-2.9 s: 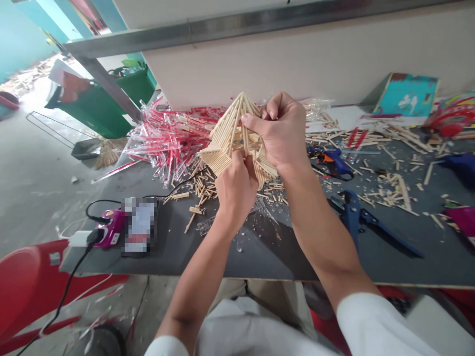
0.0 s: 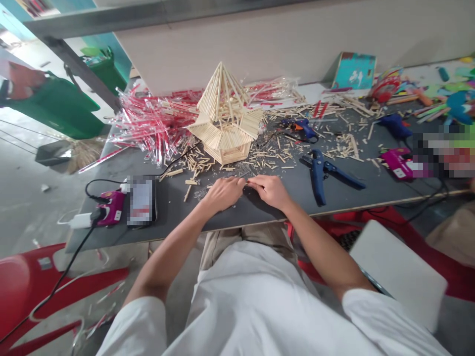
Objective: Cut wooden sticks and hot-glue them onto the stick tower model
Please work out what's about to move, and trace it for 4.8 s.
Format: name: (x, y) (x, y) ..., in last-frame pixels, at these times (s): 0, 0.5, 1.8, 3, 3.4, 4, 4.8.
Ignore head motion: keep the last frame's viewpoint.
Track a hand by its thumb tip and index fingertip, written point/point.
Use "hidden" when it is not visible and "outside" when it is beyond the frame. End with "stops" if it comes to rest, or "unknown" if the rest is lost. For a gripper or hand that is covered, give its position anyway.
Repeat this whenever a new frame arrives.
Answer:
blue-handled cutter: (327, 173) (327, 173) (327, 173) (266, 187) (250, 182) stops
thin wooden stick: (246, 182) (245, 182) (249, 179) (244, 170) stops
left hand: (240, 188)/(240, 188) (242, 188)/(239, 189) (236, 182)/(240, 181) stops
right hand: (249, 185)/(245, 185) (249, 186)/(245, 184) (258, 179)/(256, 177) (273, 195)/(280, 206) (255, 188)/(257, 200) (253, 190)/(250, 198) (251, 192)/(258, 204)

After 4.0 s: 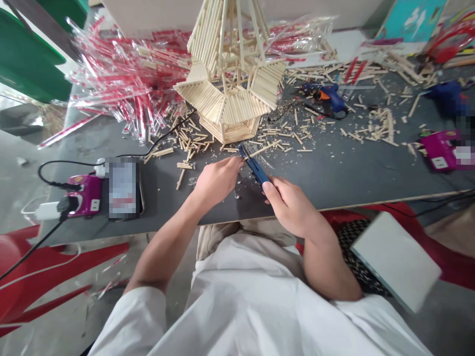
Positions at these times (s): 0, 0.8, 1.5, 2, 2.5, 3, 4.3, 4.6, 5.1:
blue-handled cutter: (257, 170) (261, 172) (263, 173) (344, 154) (351, 158) (388, 160) stops
thin wooden stick: (249, 156) (252, 155) (243, 156) (249, 160) hidden hidden (269, 172) (269, 172) (265, 172)
thin wooden stick offcut: hidden hidden (282, 165) (282, 165) (282, 165) (282, 165) (278, 192) (276, 193) (272, 184)
left hand: (241, 167)/(242, 167) (241, 165)/(243, 164) (240, 162)/(241, 161) (246, 165)/(247, 164) (253, 172)/(251, 172) (252, 174)/(250, 174) (268, 191)/(266, 161) (266, 192)/(268, 163) (271, 195)/(259, 158)
right hand: (264, 183)/(259, 190) (261, 183)/(266, 196) (260, 189)/(266, 199) (330, 171)/(334, 174) (336, 169)/(370, 162) (313, 165)/(320, 153) (268, 181)/(266, 185) (267, 182)/(264, 186) (270, 179)/(266, 176)

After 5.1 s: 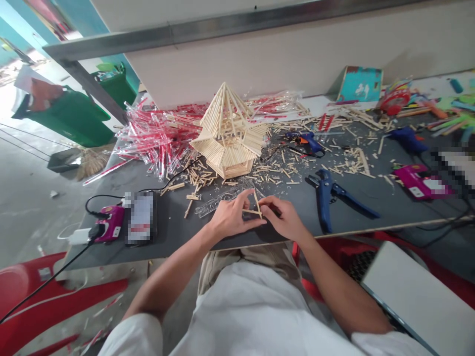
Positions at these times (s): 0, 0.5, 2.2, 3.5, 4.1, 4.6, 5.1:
blue hot glue gun with orange trigger: (307, 142) (307, 142) (348, 72) (254, 82) (279, 81) (272, 87) (270, 87)
thin wooden stick: (258, 203) (256, 195) (180, 114) (196, 121) (192, 116) (184, 102) (183, 102)
thin wooden stick offcut: (251, 212) (252, 200) (169, 122) (182, 126) (178, 120) (165, 109) (163, 109)
left hand: (264, 222)/(252, 191) (261, 220)/(249, 178) (198, 135)/(172, 99) (206, 143)/(191, 109) (207, 141)/(188, 105) (194, 121)/(177, 92) (195, 123)/(175, 93)
right hand: (261, 208)/(259, 206) (260, 202)/(247, 201) (345, 100)/(354, 84) (265, 102)/(256, 77) (269, 106)/(284, 85) (275, 107)/(276, 98) (275, 108)/(272, 91)

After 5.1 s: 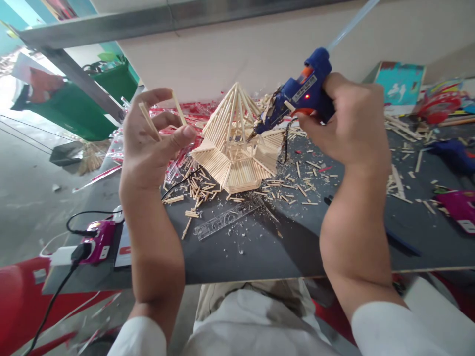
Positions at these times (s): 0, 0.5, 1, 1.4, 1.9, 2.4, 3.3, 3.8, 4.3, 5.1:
blue hot glue gun with orange trigger: (301, 92) (301, 92) (301, 91) (301, 92) (301, 92) (302, 87) (306, 74) (314, 66) (342, 113) (331, 161)
thin wooden stick: (179, 109) (174, 111) (182, 114) (184, 117) (183, 118) (184, 117) (187, 118) (196, 122) (203, 135) (213, 135)
thin wooden stick offcut: (149, 122) (144, 125) (154, 127) (157, 127) (157, 129) (161, 130) (160, 128) (171, 134) (180, 138) (177, 131)
left hand: (194, 138)/(169, 95) (193, 142)/(163, 97) (199, 143)/(175, 101) (198, 145)/(175, 102) (197, 147)/(177, 104) (199, 149)/(177, 102) (205, 155)/(176, 99) (211, 156)/(188, 104) (215, 163)/(195, 118) unknown
right hand: (301, 118)/(299, 95) (303, 117)/(301, 107) (301, 117)/(298, 104) (299, 118)/(296, 99) (298, 116)/(300, 104) (298, 110)/(305, 104) (298, 100)/(304, 94) (297, 98)/(311, 85) (318, 134)/(333, 143) (230, 124)/(235, 97)

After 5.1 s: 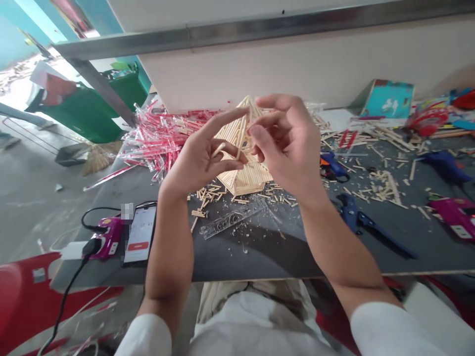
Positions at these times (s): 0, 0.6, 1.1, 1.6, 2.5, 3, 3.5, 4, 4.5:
thin wooden stick: (228, 138) (237, 138) (232, 139) (237, 154) (244, 146) (256, 133) stops
thin wooden stick offcut: (198, 134) (198, 128) (201, 132) (205, 132) (217, 133) (217, 134) (226, 136) (229, 138) (228, 139)
right hand: (249, 130)/(251, 108) (245, 163)/(257, 158) unknown

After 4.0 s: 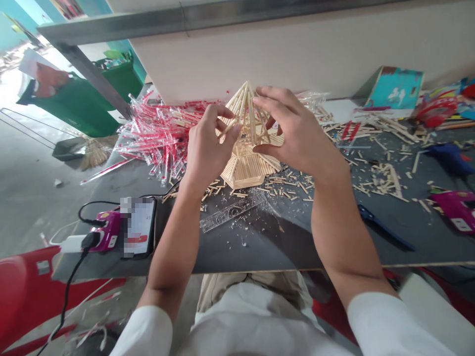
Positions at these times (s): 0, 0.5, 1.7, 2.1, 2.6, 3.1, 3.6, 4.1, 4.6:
thin wooden stick offcut: (226, 129) (226, 130) (233, 130) (234, 131) (233, 131) (243, 131) (249, 133) (250, 131) (249, 124)
left hand: (234, 130)/(235, 118) (235, 131)/(235, 119) (248, 132)/(236, 116) (248, 133)/(236, 116) (244, 134)/(235, 116) (245, 132)/(245, 119) (245, 132)/(249, 127) (250, 130)/(252, 129) (254, 122)/(246, 140)
right hand: (254, 151)/(244, 100) (252, 148)/(244, 98) (250, 150)/(244, 100) (253, 151)/(245, 99) (255, 151)/(247, 100) (255, 149)/(244, 105) (256, 148)/(245, 104) (257, 148)/(245, 101) (257, 141)/(245, 102)

